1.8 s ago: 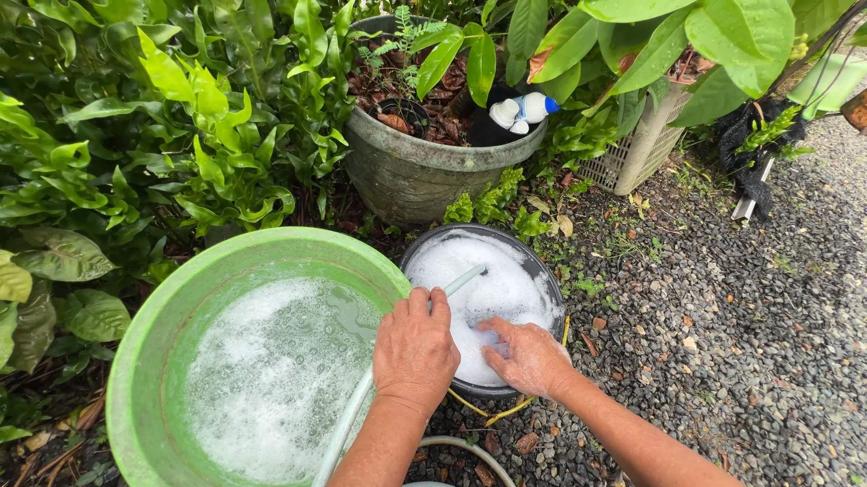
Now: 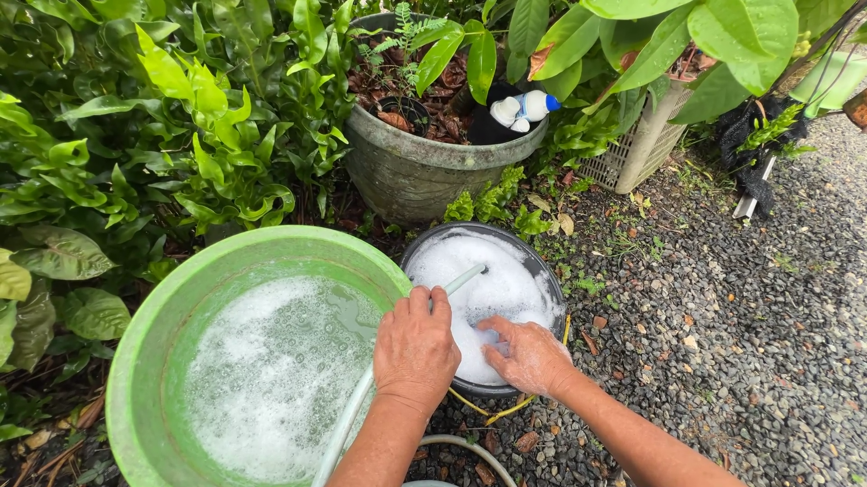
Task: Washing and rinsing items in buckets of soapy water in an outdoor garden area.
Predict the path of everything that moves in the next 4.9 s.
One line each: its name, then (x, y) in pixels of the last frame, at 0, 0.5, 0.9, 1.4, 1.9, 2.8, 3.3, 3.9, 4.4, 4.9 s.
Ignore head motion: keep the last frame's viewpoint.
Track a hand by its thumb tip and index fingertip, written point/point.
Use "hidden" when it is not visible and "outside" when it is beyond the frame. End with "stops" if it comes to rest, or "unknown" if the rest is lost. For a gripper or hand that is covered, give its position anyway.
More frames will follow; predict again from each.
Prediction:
right hand: (486, 350)/(480, 327) (487, 351)/(481, 328) (488, 350)/(482, 327) (487, 350)/(482, 327) (487, 350)/(482, 327) (487, 349)/(483, 326) (487, 347)/(482, 326) (487, 348)/(483, 325) (487, 343)/(482, 320) (470, 325)/(469, 316)

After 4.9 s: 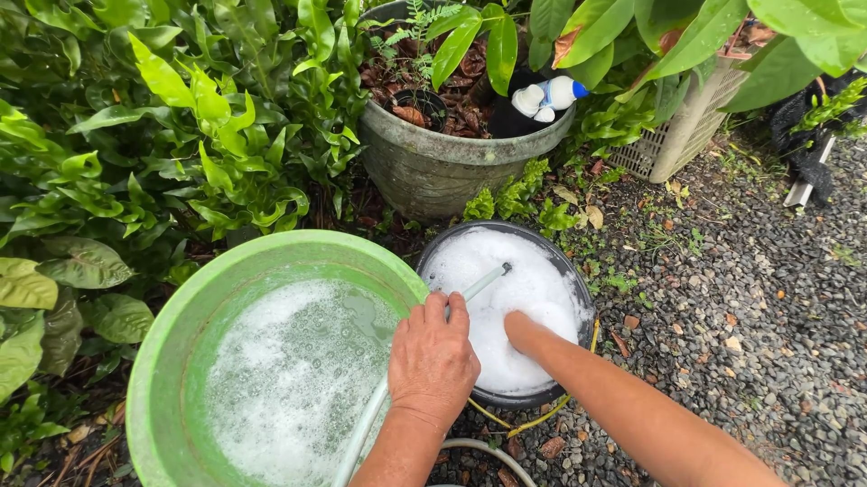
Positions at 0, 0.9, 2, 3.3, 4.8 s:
pale green garden hose: (381, 392) (389, 394) (385, 393) (390, 384) outside
translucent plastic container: hidden (531, 291) hidden (572, 245) hidden
left hand: (453, 340)/(452, 295) (459, 341)/(457, 298) (456, 339)/(455, 298) (462, 335)/(461, 294) (198, 341)/(206, 310)
right hand: (494, 326)/(494, 316) (564, 282)/(549, 258) (517, 332)/(497, 319) (564, 316)/(539, 279) outside/(264, 456)

